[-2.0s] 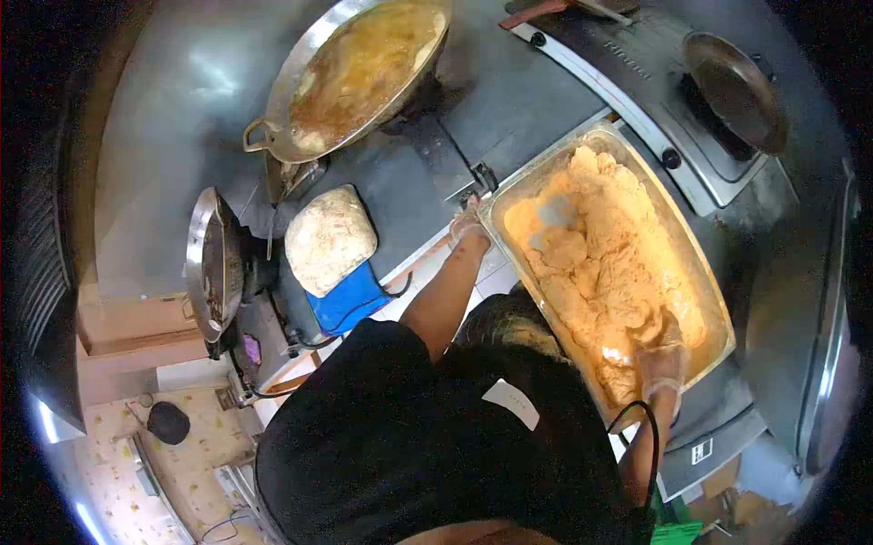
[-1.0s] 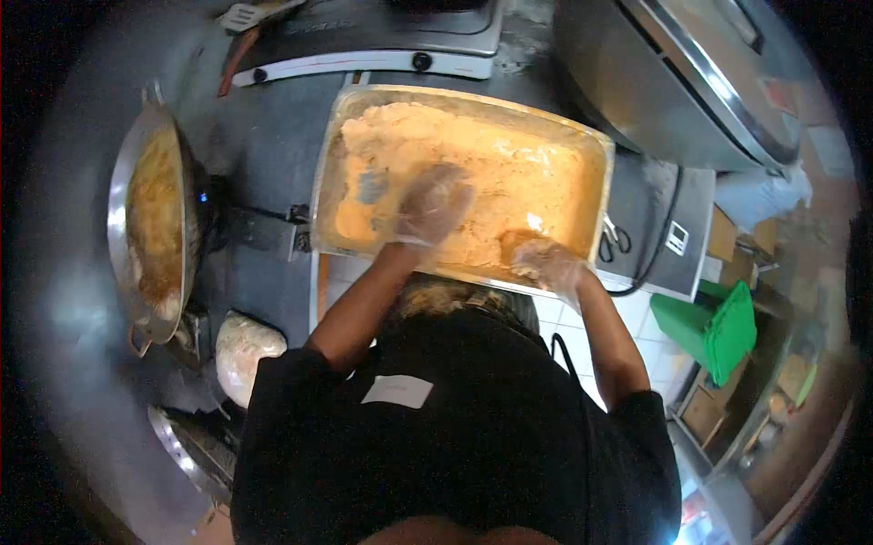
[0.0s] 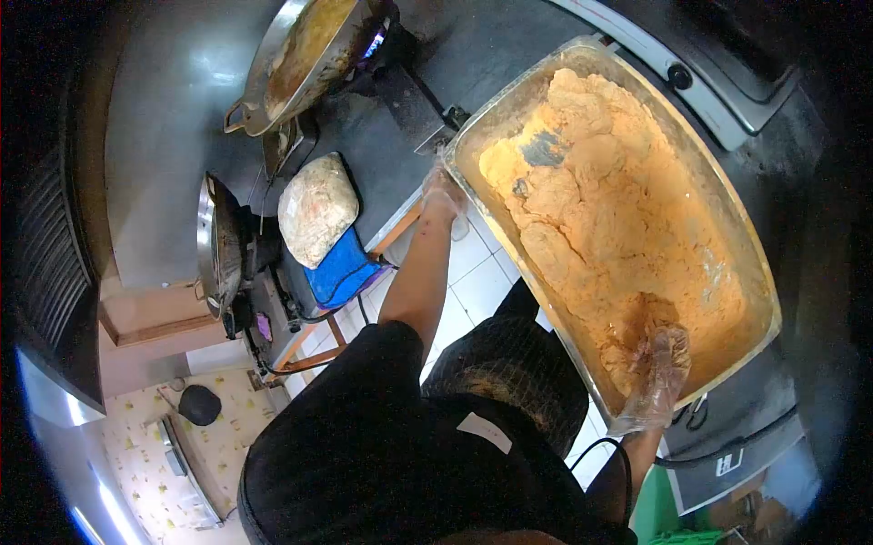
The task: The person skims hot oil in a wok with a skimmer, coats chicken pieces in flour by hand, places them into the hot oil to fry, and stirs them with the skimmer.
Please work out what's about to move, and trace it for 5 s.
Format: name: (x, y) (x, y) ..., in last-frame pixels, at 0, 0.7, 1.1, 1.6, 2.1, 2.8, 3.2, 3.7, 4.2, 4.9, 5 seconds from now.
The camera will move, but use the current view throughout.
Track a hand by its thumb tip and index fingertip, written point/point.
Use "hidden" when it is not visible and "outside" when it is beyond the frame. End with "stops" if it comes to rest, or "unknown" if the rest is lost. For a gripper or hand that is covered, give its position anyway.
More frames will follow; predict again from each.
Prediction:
flour-coated chicken piece: (644, 343) (651, 352) (648, 353) (657, 348) (663, 282) (426, 184) (625, 247) (749, 311) (745, 354) (737, 346) (742, 329)
left hand: (447, 158)/(457, 147) (447, 141)/(456, 139) (467, 151)/(460, 153) (472, 167)/(464, 169) (561, 95)/(550, 53) (411, 139)/(466, 110) (610, 224)/(628, 193) (743, 324)/(766, 268) (684, 289)/(706, 241) (721, 311)/(744, 279) (724, 333)/(761, 297)
right hand: (663, 332)/(664, 330) (667, 337)/(666, 334) (665, 337)/(663, 337) (672, 341)/(674, 335) (711, 286)/(702, 258) (440, 187)/(459, 153) (615, 270)/(652, 238) (797, 319)/(788, 282) (790, 344)/(778, 319) (784, 345)/(768, 317) (790, 335)/(773, 301)

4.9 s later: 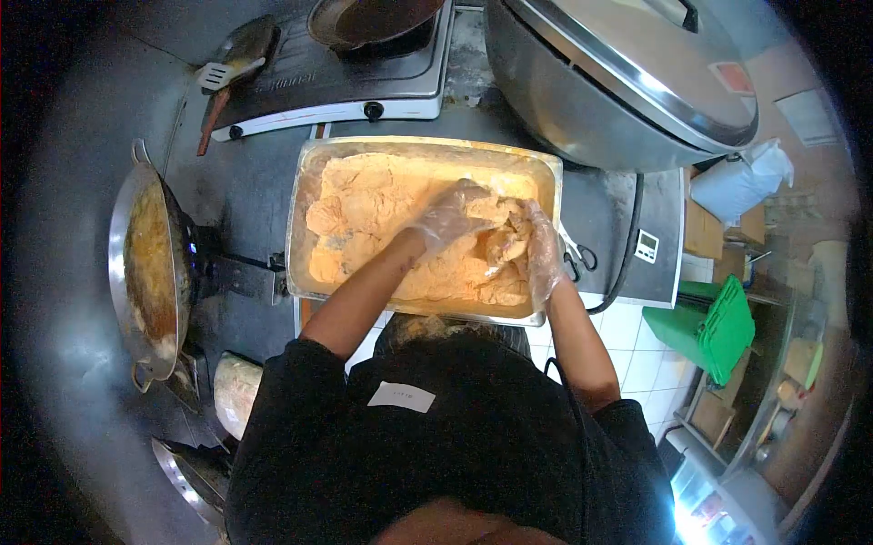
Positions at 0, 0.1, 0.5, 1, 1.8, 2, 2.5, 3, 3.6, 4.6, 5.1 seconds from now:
flour-coated chicken piece: (506, 234) (500, 225) (474, 222) (389, 280) (128, 389) (134, 375) hidden hidden hidden hidden hidden
left hand: (489, 228)/(488, 198) (495, 237)/(498, 198) (444, 230)/(441, 205) (280, 308)/(280, 296) (251, 456)/(246, 450) (245, 465)/(243, 458) (251, 396)/(245, 381) (320, 255)/(335, 255) (316, 238)/(312, 247) (365, 247)/(360, 233) (275, 277)/(292, 279)
right hand: (531, 200)/(510, 201) (525, 194)/(500, 194) (496, 195)/(490, 196) (364, 251)/(381, 242) (112, 401)/(117, 383) (125, 387)/(121, 371) (121, 342)/(135, 324) (384, 263)/(406, 253) (452, 234)/(462, 235) (452, 226)/(446, 227) (447, 244)/(454, 238)

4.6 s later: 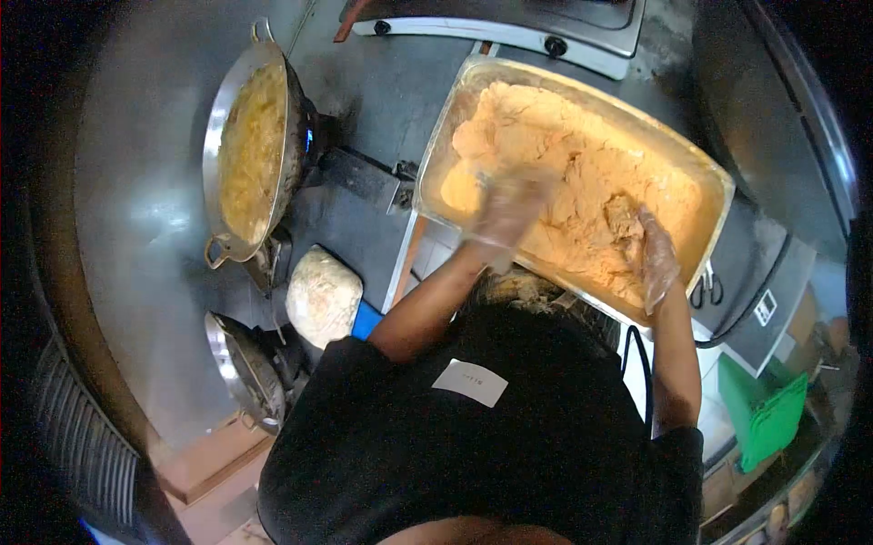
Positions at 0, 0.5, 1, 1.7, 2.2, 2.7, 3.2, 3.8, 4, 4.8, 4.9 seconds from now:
flour-coated chicken piece: (625, 221) (624, 218) (632, 217) (628, 209) (579, 172) (574, 179) (653, 192) (659, 198) (611, 262) (205, 303) (222, 285)
left hand: (547, 195)/(543, 178) (409, 190)/(426, 197) (404, 191)/(422, 187) (414, 187)/(434, 174) (400, 216)/(414, 224) (527, 107)/(497, 106) (587, 148)/(582, 117) (587, 197)/(586, 158) (463, 226)/(462, 193) (334, 358)/(335, 344) (322, 365)/(325, 349)
right hand: (637, 207)/(626, 203) (619, 220)/(628, 217) (630, 217)/(635, 221) (661, 197)/(634, 188) (565, 147)/(566, 143) (570, 150)/(569, 174) (709, 163)/(664, 149) (685, 172)/(664, 183) (614, 217)/(610, 221) (186, 313)/(202, 290) (204, 293)/(217, 274)

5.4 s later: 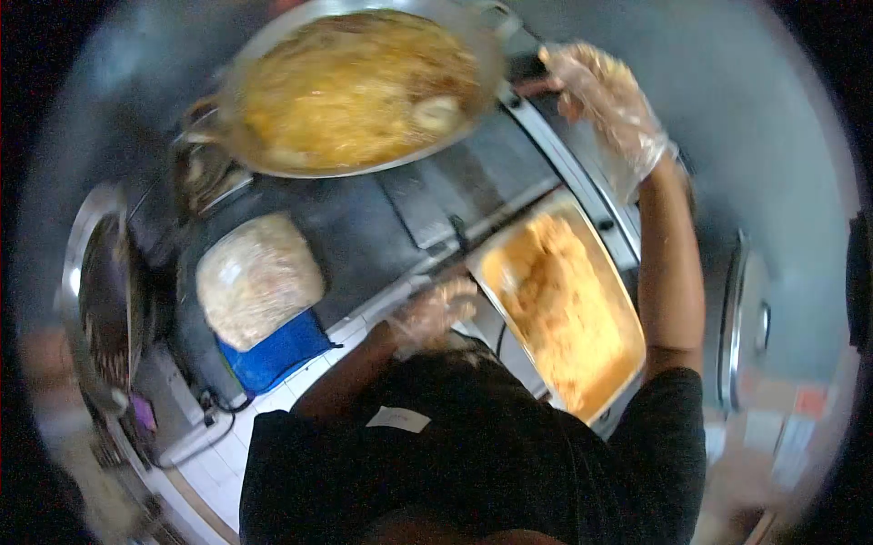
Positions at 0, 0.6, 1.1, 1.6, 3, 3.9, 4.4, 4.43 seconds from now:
flour-coated chicken piece: hidden hidden (625, 297) (652, 330) (654, 358) (670, 340) (651, 346) (650, 349)
left hand: (477, 313)/(476, 290) (614, 281)/(601, 273) (634, 270)/(621, 277) (627, 289)/(614, 257) (639, 283)/(635, 265) (672, 343)/(673, 332) (630, 330)/(632, 307) (625, 328)/(626, 304)
right hand: (559, 62)/(553, 79) (633, 287)/(619, 290) (623, 299)/(623, 294) (649, 329)/(649, 327) (661, 346)/(651, 356) (689, 341)/(676, 330) (672, 337)/(659, 340) (670, 339)/(657, 343)

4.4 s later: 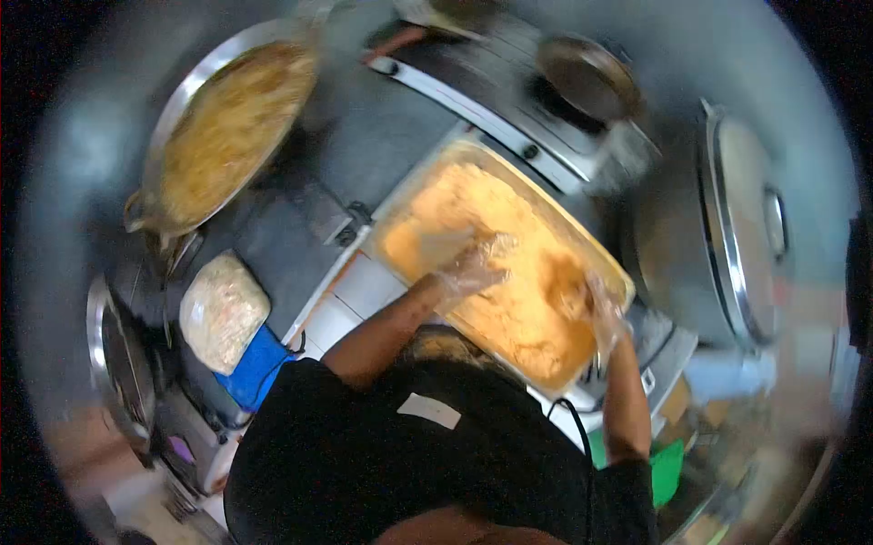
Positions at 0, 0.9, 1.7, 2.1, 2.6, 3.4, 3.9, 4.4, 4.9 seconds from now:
flour-coated chicken piece: (570, 294) (154, 106) hidden hidden hidden hidden hidden hidden hidden
flour-coated chicken piece: hidden hidden hidden hidden (482, 345) (414, 385) (508, 303) (552, 295) (578, 283)
left hand: (506, 277)/(508, 243) (235, 358)/(235, 343) (243, 377)/(245, 362) (379, 263)/(386, 245) (476, 286)/(468, 279) (352, 386)/(357, 365) (489, 285)/(497, 281) (541, 269)/(531, 251) (491, 207)/(490, 187)
right hand: (596, 275)/(586, 283) (133, 74)/(139, 82) (109, 131)/(123, 113) (531, 316)/(545, 304) (501, 327)/(482, 318) (402, 363)/(400, 347) (521, 306)/(527, 274) (572, 289)/(561, 281) (602, 288)/(585, 268)

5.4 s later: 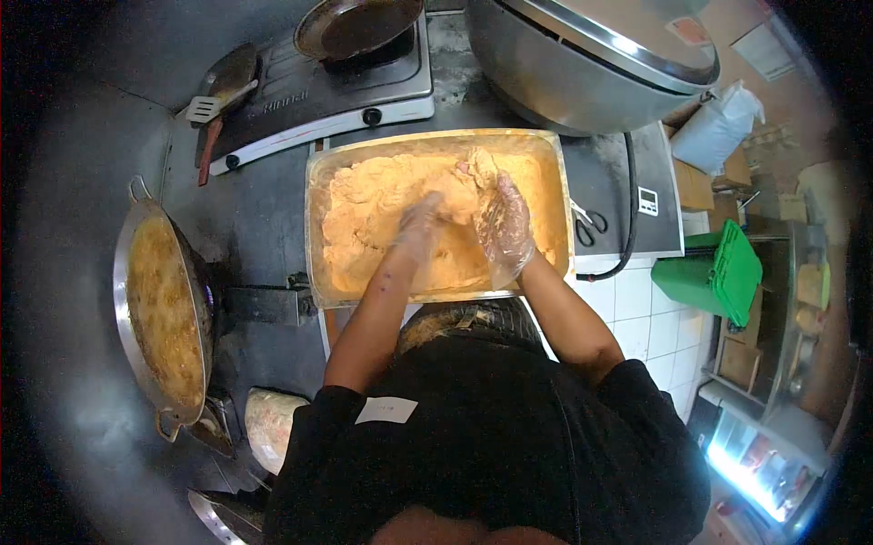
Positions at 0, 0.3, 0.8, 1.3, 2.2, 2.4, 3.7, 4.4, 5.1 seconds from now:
flour-coated chicken piece: (477, 184) (503, 188) (516, 213) (500, 183) (475, 291) (262, 418) hidden hidden hidden
left hand: (441, 192)/(444, 198) (473, 201)/(484, 211) (413, 202)/(390, 180) (483, 192)/(476, 174) (345, 340)/(333, 321) (331, 424)/(322, 410) (300, 460)/(295, 447) (376, 204)/(366, 221) (384, 179)/(375, 191)
right hand: (504, 175)/(471, 161) (502, 196)/(486, 186) (516, 192)/(506, 191) (530, 152)/(494, 156) (442, 269)/(443, 253) (211, 424)/(242, 379) (98, 455)/(89, 435) (409, 210)/(411, 208) (391, 184)/(410, 183)

